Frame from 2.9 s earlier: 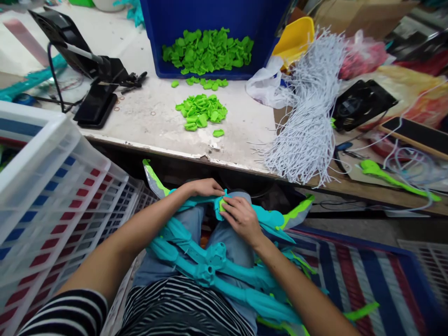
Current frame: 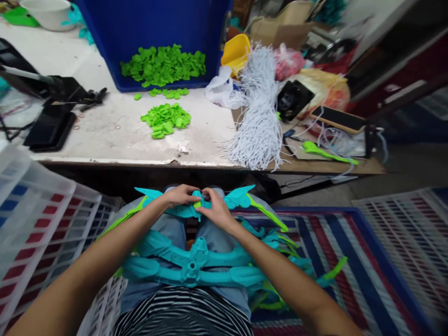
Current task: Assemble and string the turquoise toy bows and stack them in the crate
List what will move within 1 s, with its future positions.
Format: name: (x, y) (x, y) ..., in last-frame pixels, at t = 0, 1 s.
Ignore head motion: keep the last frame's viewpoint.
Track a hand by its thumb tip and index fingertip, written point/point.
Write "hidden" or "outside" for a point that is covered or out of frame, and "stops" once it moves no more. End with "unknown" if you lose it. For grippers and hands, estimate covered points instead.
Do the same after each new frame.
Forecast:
small green plastic cap: (197, 204) (210, 208)
right hand: (197, 204)/(198, 190) (286, 175)/(284, 172)

